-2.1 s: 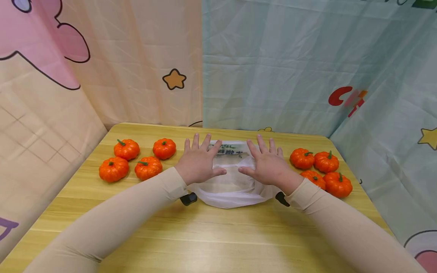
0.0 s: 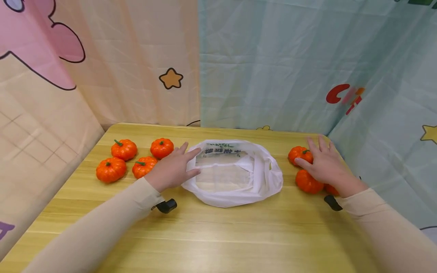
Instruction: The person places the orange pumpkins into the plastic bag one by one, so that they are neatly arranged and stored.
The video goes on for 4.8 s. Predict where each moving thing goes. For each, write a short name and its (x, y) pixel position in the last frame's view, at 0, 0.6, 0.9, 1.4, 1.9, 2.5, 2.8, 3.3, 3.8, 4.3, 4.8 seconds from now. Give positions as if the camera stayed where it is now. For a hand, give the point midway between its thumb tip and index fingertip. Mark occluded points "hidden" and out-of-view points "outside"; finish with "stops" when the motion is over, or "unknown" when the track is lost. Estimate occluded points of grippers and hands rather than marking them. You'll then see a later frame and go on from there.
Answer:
small orange pumpkin: (332, 189) (332, 189) (332, 189) (336, 181) (337, 181) (332, 170) (322, 164) (301, 156) (258, 155) (228, 155) (214, 159)
right hand: (301, 149) (328, 165) (334, 175) (337, 182) (339, 182) (333, 171) (321, 166) (300, 158) (257, 156) (227, 156) (212, 160)

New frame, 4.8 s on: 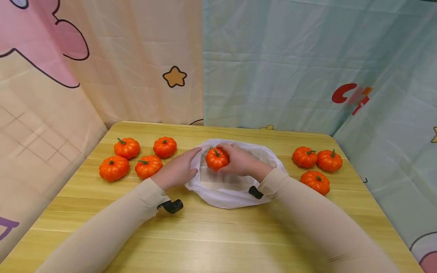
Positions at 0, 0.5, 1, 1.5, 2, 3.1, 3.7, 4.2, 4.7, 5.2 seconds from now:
small orange pumpkin: (218, 159) (213, 160) (212, 163) stops
right hand: (215, 160) (211, 162) (210, 164) (210, 164) (221, 166) (306, 174) (311, 184) (311, 184) (311, 184) (308, 175)

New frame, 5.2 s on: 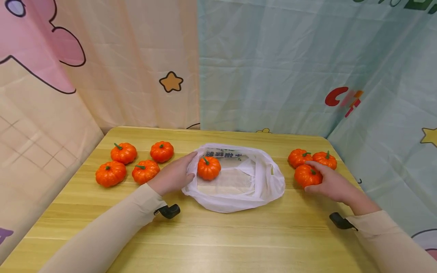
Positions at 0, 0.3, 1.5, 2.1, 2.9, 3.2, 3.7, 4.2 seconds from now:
small orange pumpkin: (308, 176) (296, 163) (243, 163) (233, 166) (229, 167) stops
right hand: (303, 176) (292, 164) (239, 163) (230, 166) (224, 167) (227, 167) stops

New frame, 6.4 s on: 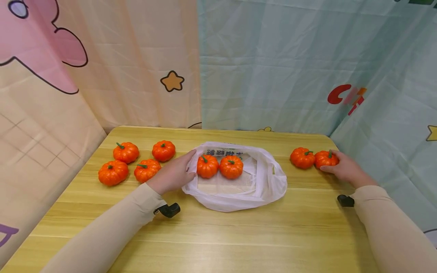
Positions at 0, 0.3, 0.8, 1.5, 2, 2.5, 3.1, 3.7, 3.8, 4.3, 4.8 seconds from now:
small orange pumpkin: (326, 160) (327, 160) (326, 160) (326, 161) (326, 161) (332, 149) (293, 144) (255, 162) (253, 163) (256, 165) (256, 166)
right hand: (328, 159) (328, 159) (328, 160) (328, 159) (328, 160) (332, 148) (292, 144) (254, 162) (252, 163) (253, 165) (255, 166)

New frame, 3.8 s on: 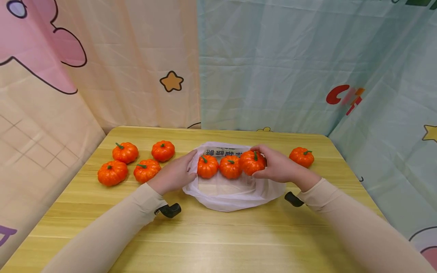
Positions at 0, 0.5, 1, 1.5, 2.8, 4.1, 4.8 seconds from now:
right hand: (251, 163) (253, 165) (254, 166) (253, 166) (256, 165) (295, 143) unknown

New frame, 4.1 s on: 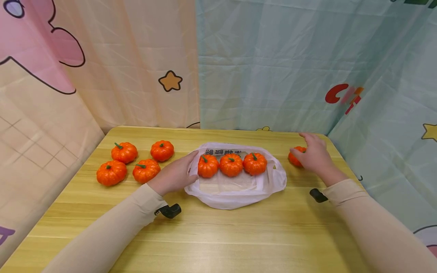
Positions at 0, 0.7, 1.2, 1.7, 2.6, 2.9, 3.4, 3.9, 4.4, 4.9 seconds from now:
small orange pumpkin: (297, 157) (297, 157) (300, 157) (300, 156) (300, 156) (300, 154) (288, 140) (261, 144) (235, 156) (222, 167)

